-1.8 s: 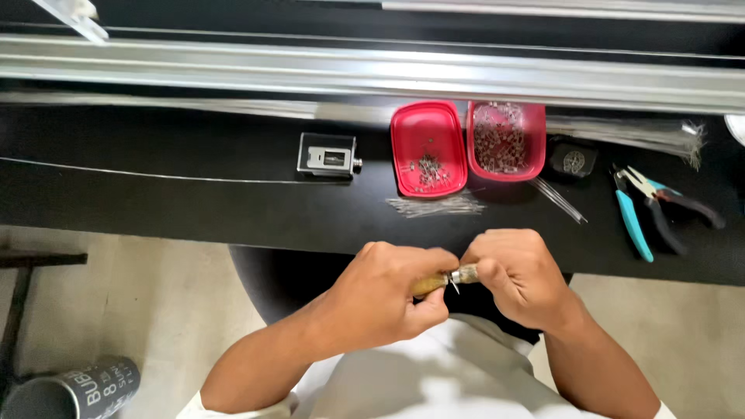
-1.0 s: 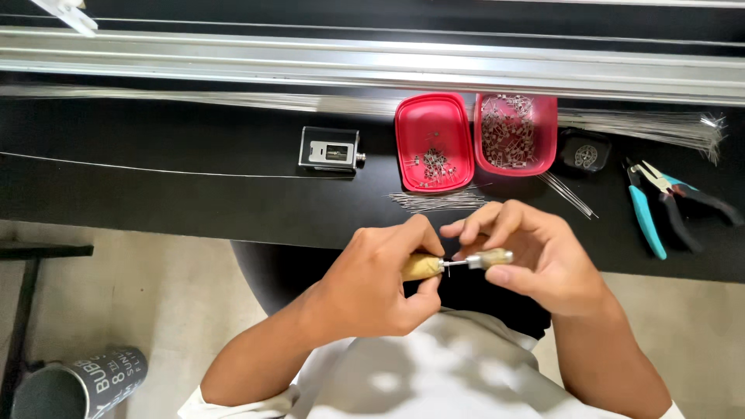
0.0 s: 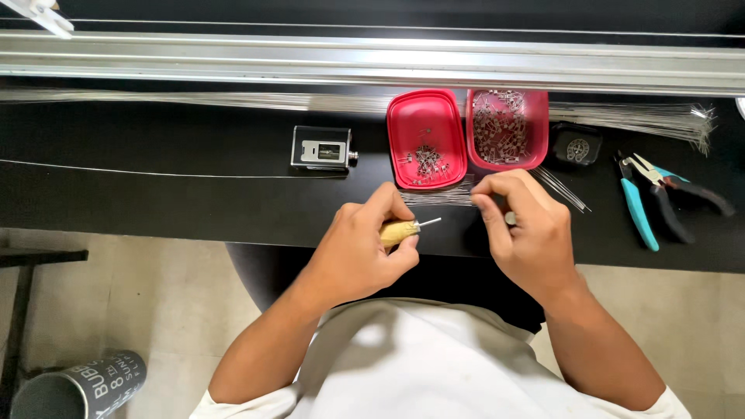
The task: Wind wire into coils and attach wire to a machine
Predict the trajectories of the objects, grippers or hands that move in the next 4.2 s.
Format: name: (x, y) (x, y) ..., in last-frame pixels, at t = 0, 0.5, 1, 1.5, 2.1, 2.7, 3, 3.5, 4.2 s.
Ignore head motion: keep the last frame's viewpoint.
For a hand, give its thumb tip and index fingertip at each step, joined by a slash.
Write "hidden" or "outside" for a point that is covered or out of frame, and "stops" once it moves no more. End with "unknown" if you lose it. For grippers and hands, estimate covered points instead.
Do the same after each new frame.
yellow wooden-handled coiling mandrel: (400, 230) (424, 262) (448, 304) (422, 272) (428, 285) (426, 281) (427, 277) (433, 269) (395, 199)
metal-tipped wooden winding sleeve: (511, 218) (498, 251) (503, 258) (489, 271) (463, 280) (459, 276) (459, 272) (464, 259) hidden
short thin wire piece: hidden (461, 211) (465, 252) (444, 275) (447, 282) (446, 277) (445, 270) (452, 268) hidden
left hand: (412, 245)/(406, 221) (436, 281)/(433, 253) (431, 298)/(450, 302) (426, 288)/(432, 272) (430, 292)/(440, 249) (433, 292)/(441, 255) (433, 289)/(444, 265) (421, 267)/(424, 267) (407, 211)/(426, 187)
right hand: (474, 194)/(474, 194) (451, 247)/(450, 252) (462, 263)/(473, 278) (489, 280)/(494, 266) (469, 271)/(454, 273) (460, 272)/(457, 263) (458, 272)/(455, 255) (482, 234)/(497, 285) (473, 207)/(468, 198)

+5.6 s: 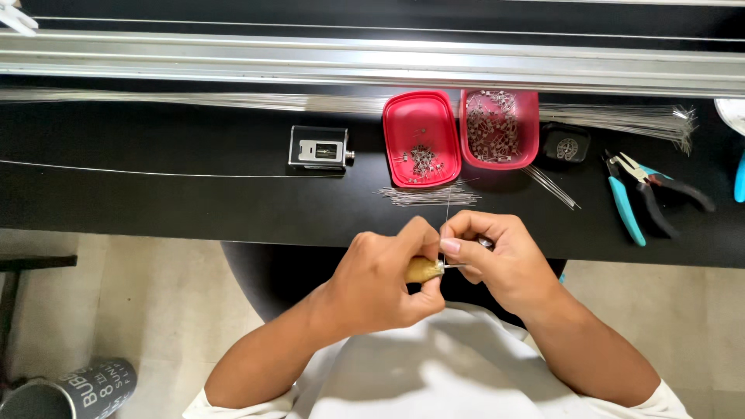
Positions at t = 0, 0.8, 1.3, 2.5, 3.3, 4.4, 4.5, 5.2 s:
yellow wooden-handled coiling mandrel: (424, 270) (407, 253) (420, 264) (424, 266) (386, 212) (417, 265) (419, 268) (409, 262)
metal-tipped wooden winding sleeve: (484, 243) (451, 248) (457, 253) (457, 256) hidden (496, 244) (494, 244) (476, 252)
short thin wire piece: (447, 219) (430, 259) (436, 236) (444, 264) hidden hidden hidden hidden
short thin wire piece: hidden hidden hidden hidden hidden (453, 230) (450, 232) (429, 266)
left hand: (432, 278)/(432, 259) (411, 268)/(420, 259) (418, 275)/(426, 268) (415, 268)/(411, 261) (396, 221)/(395, 192) (427, 283)/(430, 259) (430, 284)/(430, 261) (416, 277)/(420, 265)
right hand: (442, 242)/(441, 249) (468, 248)/(449, 239) (476, 248)/(448, 247) (475, 238)/(484, 270) (459, 191)/(457, 192) (454, 235)/(448, 240) (451, 236)/(448, 240) (482, 258)/(477, 258)

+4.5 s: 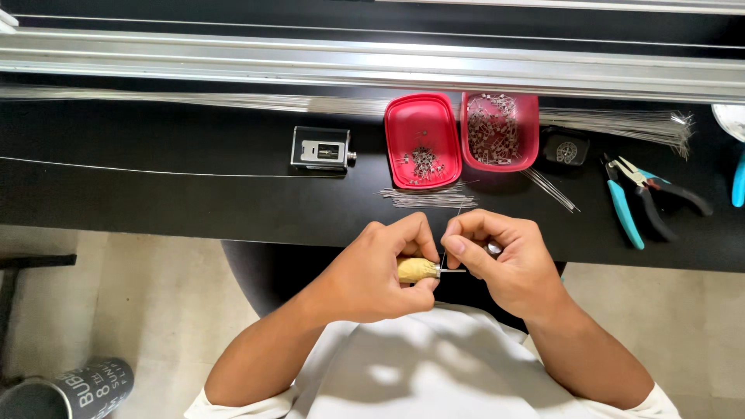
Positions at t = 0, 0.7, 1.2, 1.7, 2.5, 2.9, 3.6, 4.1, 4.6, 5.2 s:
yellow wooden-handled coiling mandrel: (419, 270) (409, 263) (421, 266) (424, 269) (423, 266) (411, 247) (397, 233) (418, 263) (429, 278) (409, 264)
metal-tipped wooden winding sleeve: (494, 247) (476, 254) (463, 261) (460, 260) (459, 261) (507, 225) (498, 238) (492, 246) (484, 251) (473, 257)
short thin wire piece: (451, 234) (429, 268) (438, 236) (442, 259) (445, 266) (431, 246) hidden hidden hidden hidden
short thin wire piece: hidden hidden hidden hidden hidden hidden hidden (454, 231) (447, 231) (430, 270)
left hand: (431, 286)/(430, 263) (417, 278)/(421, 266) (431, 283)/(424, 241) (427, 276)/(440, 265) (424, 273)/(424, 268) (420, 267)/(427, 230) (408, 247)/(404, 223) (429, 280)/(430, 254) (434, 285)/(440, 270) (419, 278)/(421, 268)
right hand: (452, 238)/(448, 243) (482, 260)/(477, 260) (461, 274)/(456, 249) (475, 245)/(461, 275) (459, 256)/(460, 253) (497, 240)/(504, 220) (465, 194)/(463, 197) (454, 241)/(450, 242) (448, 238)/(447, 249) (476, 268)/(467, 257)

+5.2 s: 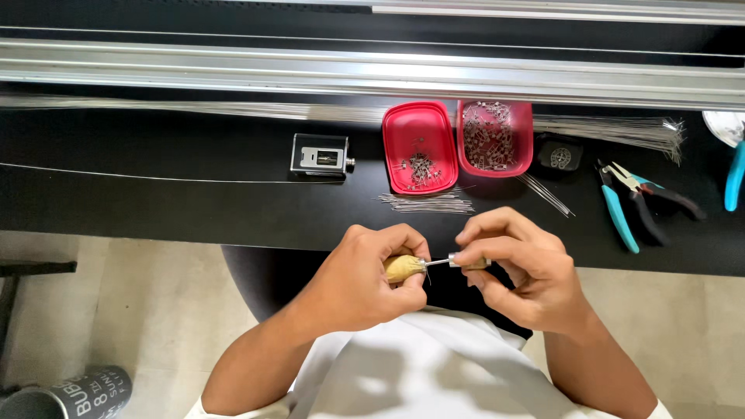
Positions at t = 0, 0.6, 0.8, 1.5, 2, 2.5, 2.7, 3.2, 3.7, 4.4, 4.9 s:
yellow wooden-handled coiling mandrel: (406, 268) (423, 276) (423, 275) (418, 274) (411, 255) (384, 199) (382, 227) (411, 255) (420, 264) (399, 267) (404, 269)
metal-tipped wooden winding sleeve: (469, 261) (458, 267) (456, 266) (453, 263) (475, 241) (486, 241) (490, 241) (500, 242) (490, 249) (468, 257) (450, 264)
short thin wire piece: (427, 274) (447, 289) (442, 288) (437, 268) (433, 255) hidden hidden hidden hidden hidden hidden
short thin wire piece: hidden hidden hidden hidden hidden hidden hidden (464, 225) (445, 233) (420, 267) (425, 271)
left hand: (416, 282)/(419, 272) (423, 279)/(438, 273) (425, 285)/(437, 256) (419, 276)/(437, 264) (420, 263)/(420, 249) (393, 208)/(413, 162) (392, 234)/(393, 198) (420, 271)/(422, 242) (436, 284)/(428, 259) (410, 280)/(413, 265) (416, 283)/(417, 270)
right hand: (472, 271)/(463, 260) (487, 245)/(456, 274) (460, 254)/(461, 282) (477, 244)/(465, 279) (466, 250)/(465, 241) (450, 215)/(447, 201) (453, 202)/(452, 202) (460, 231)/(457, 233) (445, 245)/(446, 250) (467, 271)/(463, 269) (465, 266)/(459, 257)

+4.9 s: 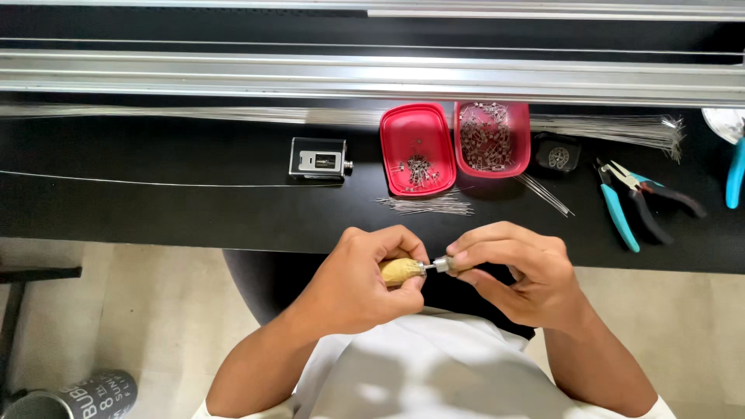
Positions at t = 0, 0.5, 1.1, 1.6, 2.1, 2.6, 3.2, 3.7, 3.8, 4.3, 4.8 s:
yellow wooden-handled coiling mandrel: (403, 270) (419, 274) (417, 270) (419, 267) (391, 231) (394, 236) (399, 248) (411, 269) (412, 271) (405, 271) (406, 270)
metal-tipped wooden winding sleeve: (448, 264) (456, 264) (454, 258) (451, 261) (499, 218) (496, 221) (493, 225) (487, 253) (485, 254) (465, 234) (449, 264)
short thin wire piece: (424, 271) (438, 269) (437, 264) (439, 265) (411, 224) hidden hidden hidden hidden hidden hidden
short thin wire piece: hidden hidden hidden hidden hidden hidden hidden (448, 230) (445, 229) (425, 269) (430, 282)
left hand: (414, 284)/(416, 270) (423, 275)/(436, 269) (420, 272)/(438, 255) (422, 272)/(422, 268) (399, 247)/(409, 217) (404, 248)/(400, 219) (410, 262)/(408, 240) (427, 285)/(422, 261) (429, 286)/(422, 262) (414, 284)/(423, 264) (413, 281)/(419, 273)
right hand: (463, 266)/(457, 257) (481, 245)/(467, 277) (473, 242)/(460, 272) (451, 257)/(450, 249) (487, 227)/(485, 225) (451, 201)/(451, 204) (460, 201)/(455, 204) (442, 251)/(445, 258) (440, 255)/(443, 259) (460, 242)/(449, 239) (463, 264)/(445, 251)

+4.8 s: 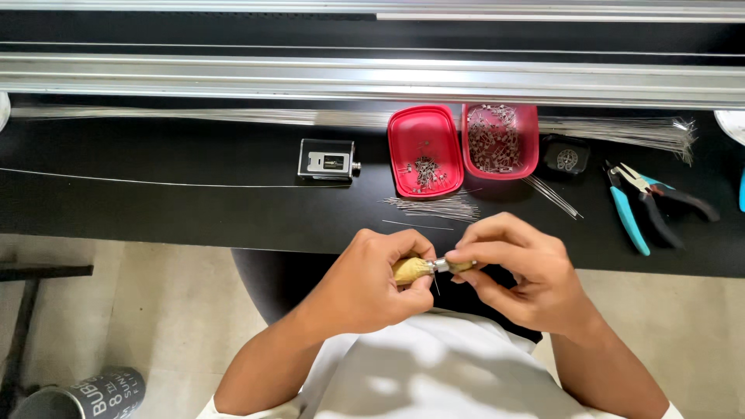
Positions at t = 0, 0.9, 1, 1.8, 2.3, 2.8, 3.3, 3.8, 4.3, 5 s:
yellow wooden-handled coiling mandrel: (412, 270) (423, 271) (426, 275) (419, 266) (387, 201) (397, 237) (421, 267) (421, 273) (408, 267) (420, 276)
metal-tipped wooden winding sleeve: (455, 264) (464, 266) (458, 267) (472, 255) (479, 254) (486, 254) (493, 253) (480, 257) (466, 261) (455, 273)
short thin wire piece: (436, 283) (442, 247) (450, 286) (441, 268) hidden hidden hidden hidden hidden hidden
short thin wire piece: hidden hidden hidden hidden hidden hidden (460, 218) (441, 271) (432, 277) (446, 291)
left hand: (419, 281)/(425, 273) (432, 280)/(435, 271) (435, 289)/(443, 249) (418, 270)/(417, 260) (396, 207)/(418, 180) (407, 250)/(406, 229) (432, 286)/(431, 261) (425, 279)/(434, 267) (420, 281)/(423, 269) (426, 288)/(429, 251)
right hand: (469, 265)/(452, 252) (451, 274)/(452, 259) (467, 257)/(467, 288) (462, 262)/(463, 255) (447, 219)/(444, 210) (472, 205)/(470, 209) (451, 247)/(451, 251) (453, 243)/(455, 271) (469, 267)/(464, 255) (452, 265)/(448, 263)

